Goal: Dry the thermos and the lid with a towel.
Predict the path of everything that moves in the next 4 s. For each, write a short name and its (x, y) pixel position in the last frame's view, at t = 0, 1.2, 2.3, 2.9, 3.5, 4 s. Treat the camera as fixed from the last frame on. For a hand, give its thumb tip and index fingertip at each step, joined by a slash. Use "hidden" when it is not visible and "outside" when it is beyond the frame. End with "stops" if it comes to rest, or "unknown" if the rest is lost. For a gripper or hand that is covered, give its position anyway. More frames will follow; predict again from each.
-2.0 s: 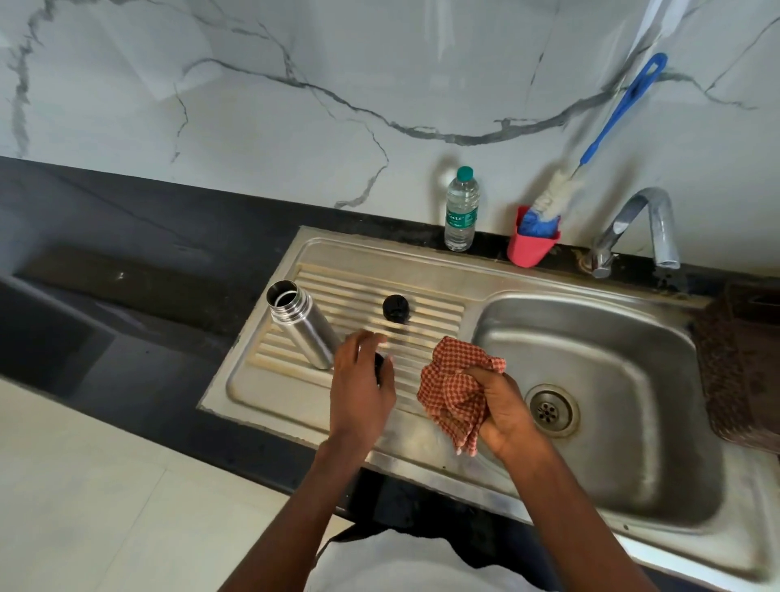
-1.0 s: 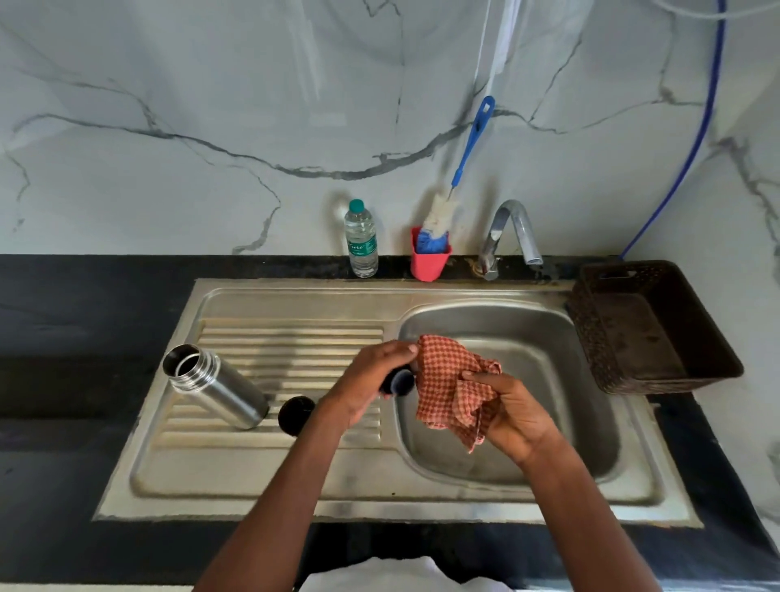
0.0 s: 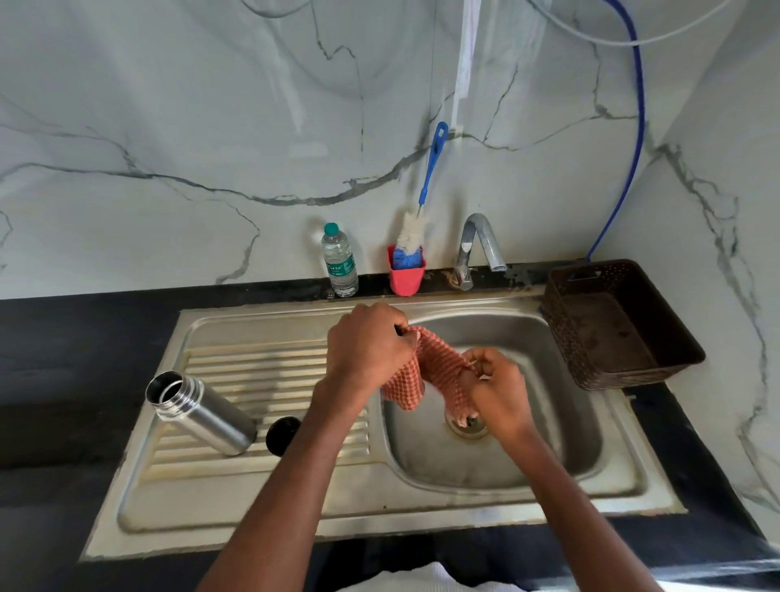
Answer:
red checkered cloth: (433, 364) (458, 396) (446, 353) (451, 357) (470, 415) (451, 354)
black thermos stopper: (400, 331) (391, 357) (418, 340) (437, 361) (446, 354) (423, 362)
left hand: (418, 328)/(411, 326) (385, 343)/(404, 339) (408, 311)/(432, 328) (427, 331)/(425, 349) (443, 340)/(438, 337) (413, 338)/(409, 359)
right hand: (463, 374)/(460, 363) (458, 369)/(453, 363) (461, 382)/(446, 333) (461, 376)/(436, 332) (453, 385)/(431, 372) (461, 377)/(444, 338)

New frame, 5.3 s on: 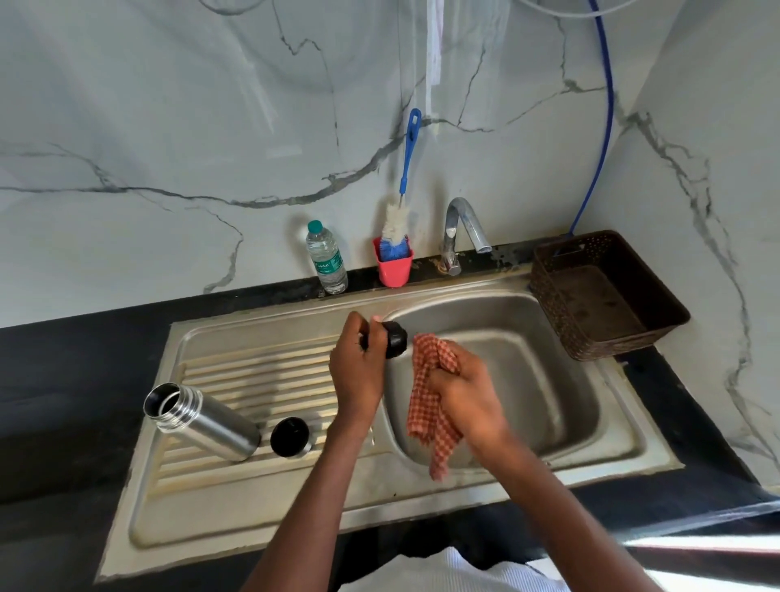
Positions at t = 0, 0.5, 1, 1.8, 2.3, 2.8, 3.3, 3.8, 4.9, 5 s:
red checkered cloth: (431, 397) (436, 390) (404, 344) (439, 394) (427, 369) (401, 337) (411, 322) (411, 398) (359, 416) (351, 406)
black thermos stopper: (389, 339) (409, 351) (393, 340) (417, 337) (396, 342) (387, 332) (398, 324) (396, 329) (340, 391) (334, 395)
left hand: (377, 317)/(373, 341) (395, 342)/(408, 357) (396, 330)/(392, 351) (415, 315)/(395, 332) (386, 311)/(374, 343) (370, 322)/(386, 335) (377, 306)/(387, 331) (381, 310)/(371, 328) (319, 389)/(328, 399) (301, 392)/(312, 402)
right hand: (437, 377)/(420, 354) (437, 372)/(418, 331) (421, 365)/(400, 319) (426, 368)/(399, 349) (440, 357)/(424, 318) (411, 374)/(396, 326) (423, 354)/(408, 303) (396, 372)/(371, 352) (331, 404)/(341, 372) (326, 406)/(335, 372)

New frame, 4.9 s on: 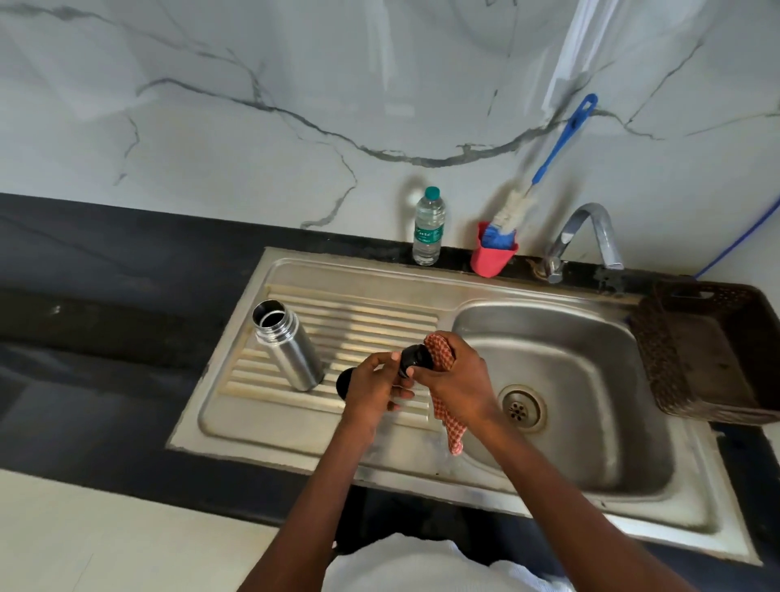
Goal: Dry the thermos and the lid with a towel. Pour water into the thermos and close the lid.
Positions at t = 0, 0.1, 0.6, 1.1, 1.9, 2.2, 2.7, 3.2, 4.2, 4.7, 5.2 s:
red checkered cloth: (444, 391) (437, 379) (403, 371) (456, 390) (711, 360) (689, 354) (681, 364) (707, 368) stops
black thermos stopper: (416, 360) (411, 362) (398, 385) stops
clear plastic water bottle: (428, 229) (428, 229) (428, 229) (428, 229) (428, 229) (428, 229) (428, 229) (428, 229) (434, 238) (508, 320) (533, 351)
green bottle cap: (431, 193) (431, 193) (431, 193) (431, 193) (431, 193) (431, 193) (431, 193) (431, 193) (440, 204) (510, 257) (549, 276)
left hand: (398, 351)/(402, 363) (381, 348)/(387, 361) (353, 355)/(359, 373) (384, 336)/(389, 348) (680, 327)/(679, 331) (681, 359)/(678, 333) (665, 357)/(666, 335) (484, 293)/(485, 288) (441, 210)/(435, 198) (518, 266)/(517, 256) (550, 275)/(560, 274)
right hand: (410, 370)/(427, 342) (404, 370)/(421, 340) (398, 397)/(399, 361) (452, 368)/(466, 346) (756, 342)/(772, 331) (743, 336)/(739, 336) (728, 350)/(733, 346) (554, 298)/(549, 285) (423, 240)/(436, 216) (479, 308)/(499, 279) (513, 335)/(521, 310)

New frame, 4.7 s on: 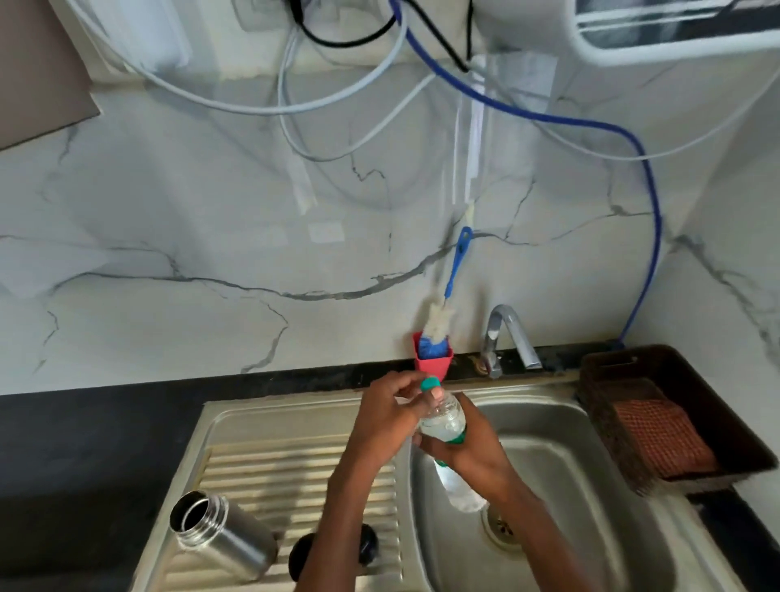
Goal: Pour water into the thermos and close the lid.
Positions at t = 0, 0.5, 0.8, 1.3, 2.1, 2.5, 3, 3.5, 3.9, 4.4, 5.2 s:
steel thermos: (224, 536) (224, 536) (224, 536) (224, 536) (224, 536) (224, 536) (224, 536) (224, 536) (224, 536) (229, 526) (376, 435)
clear plastic water bottle: (451, 443) (478, 480) (475, 462) (473, 461) (459, 449) (434, 440) (425, 429) (438, 447) (420, 474) (358, 493) (469, 437)
green bottle cap: (430, 386) (466, 403) (463, 386) (461, 392) (393, 363) (362, 373) stops
left hand: (441, 391)/(438, 382) (466, 404)/(478, 395) (467, 385)/(473, 384) (459, 383)/(473, 382) (398, 371)/(399, 359) (363, 383)/(360, 374) (360, 378)/(361, 377) (361, 385)/(363, 382) (303, 524)/(309, 514) (250, 557)/(190, 528) (401, 448)/(365, 423)
right hand: (416, 441)/(430, 404) (448, 474)/(451, 442) (446, 455)/(450, 427) (445, 459)/(452, 420) (427, 447)/(449, 414) (402, 435)/(421, 407) (393, 424)/(410, 399) (406, 438)/(427, 413) (390, 481)/(415, 437) (319, 510)/(343, 462) (437, 448)/(454, 400)

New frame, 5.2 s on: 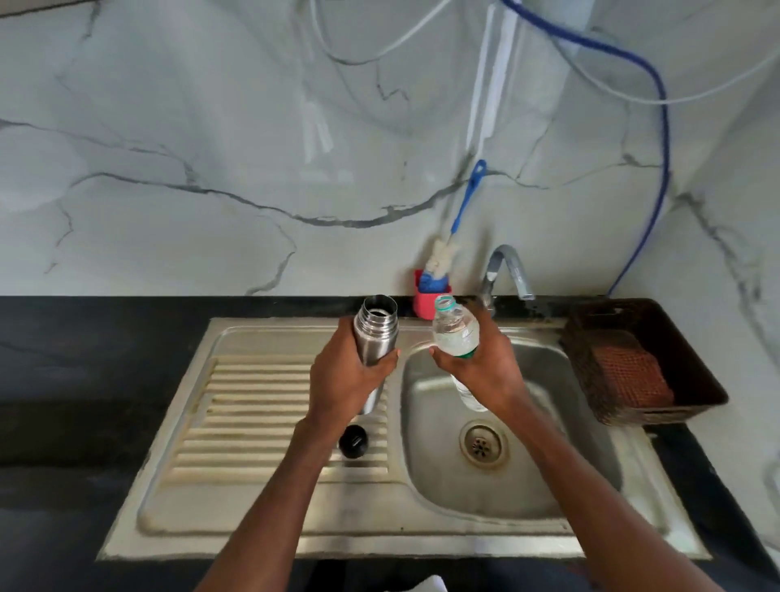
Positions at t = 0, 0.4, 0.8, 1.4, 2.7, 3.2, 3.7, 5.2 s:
steel thermos: (374, 348) (438, 349) (436, 353) (420, 356) stops
clear plastic water bottle: (461, 350) (506, 342) (503, 350) (506, 350) (509, 342) (510, 341) (509, 338) (513, 331)
left hand: (399, 353)/(367, 330) (456, 364)/(427, 339) (450, 368)/(425, 340) (432, 370)/(410, 342) (437, 366)/(411, 338) stops
right hand: (432, 354)/(452, 313) (488, 360)/(497, 322) (496, 371)/(495, 323) (487, 369)/(481, 319) (492, 360)/(481, 313) (492, 356)/(479, 311) (493, 355)/(476, 310) (502, 344)/(476, 303)

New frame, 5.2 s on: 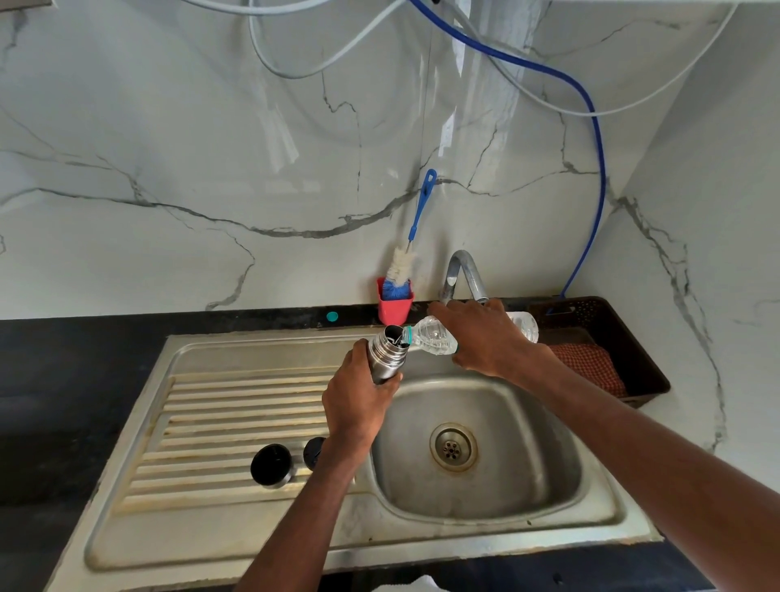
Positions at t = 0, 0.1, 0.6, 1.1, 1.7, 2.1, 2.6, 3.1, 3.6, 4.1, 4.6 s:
clear plastic water bottle: (470, 333) (471, 332) (469, 332) (470, 331) (473, 330) (472, 327) (471, 325) (471, 323) stops

